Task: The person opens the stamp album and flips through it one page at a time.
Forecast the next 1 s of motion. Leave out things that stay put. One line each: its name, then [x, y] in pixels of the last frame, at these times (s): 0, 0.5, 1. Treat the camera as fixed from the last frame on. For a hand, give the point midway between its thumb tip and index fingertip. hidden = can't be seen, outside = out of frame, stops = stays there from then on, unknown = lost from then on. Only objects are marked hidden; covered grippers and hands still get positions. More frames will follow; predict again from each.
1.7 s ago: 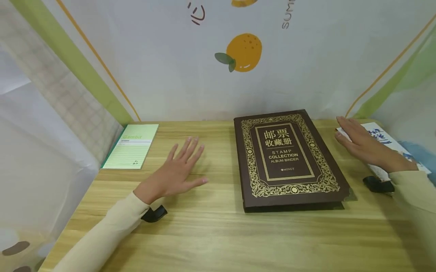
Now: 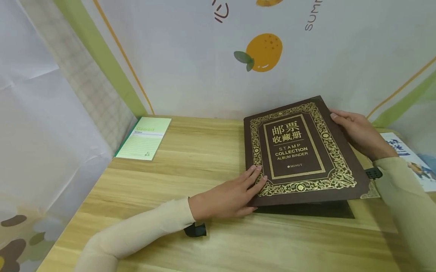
brown stamp album binder: [301, 153] [297, 145] [287, 145]
left hand: [262, 195] [256, 194] [276, 156]
right hand: [331, 112] [322, 94] [301, 85]

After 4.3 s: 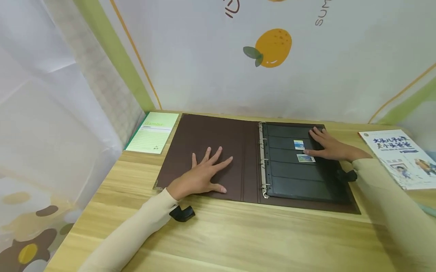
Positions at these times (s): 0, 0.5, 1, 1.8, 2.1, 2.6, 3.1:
black album page with two landscape stamps: [303, 162] [303, 162] [303, 162] [303, 160] [304, 160] [307, 158] [311, 150]
left hand: [229, 174] [241, 175] [240, 176] unknown
right hand: [310, 142] [311, 142] [315, 139] [320, 131] [329, 127] [334, 126] [333, 106]

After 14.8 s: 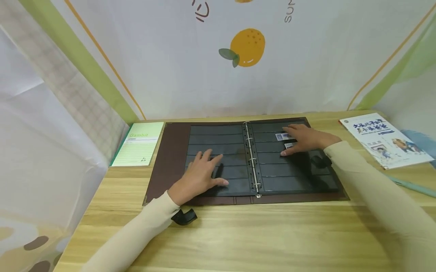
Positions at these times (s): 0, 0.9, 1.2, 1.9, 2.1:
right hand: [284, 140] [302, 131] [301, 129] [306, 110] [306, 105]

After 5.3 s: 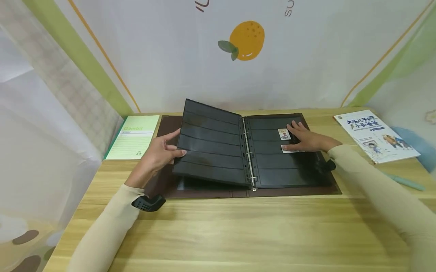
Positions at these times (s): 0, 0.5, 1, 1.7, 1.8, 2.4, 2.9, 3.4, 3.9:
black album page with blue and brown stamps: [213, 144] [213, 152] [216, 155] stops
left hand: [183, 140] [186, 147] [189, 155] [226, 161] [226, 162] unknown
right hand: [285, 136] [285, 137] [285, 137] [299, 127] [298, 128] [297, 128] [298, 122] [303, 110] [305, 103]

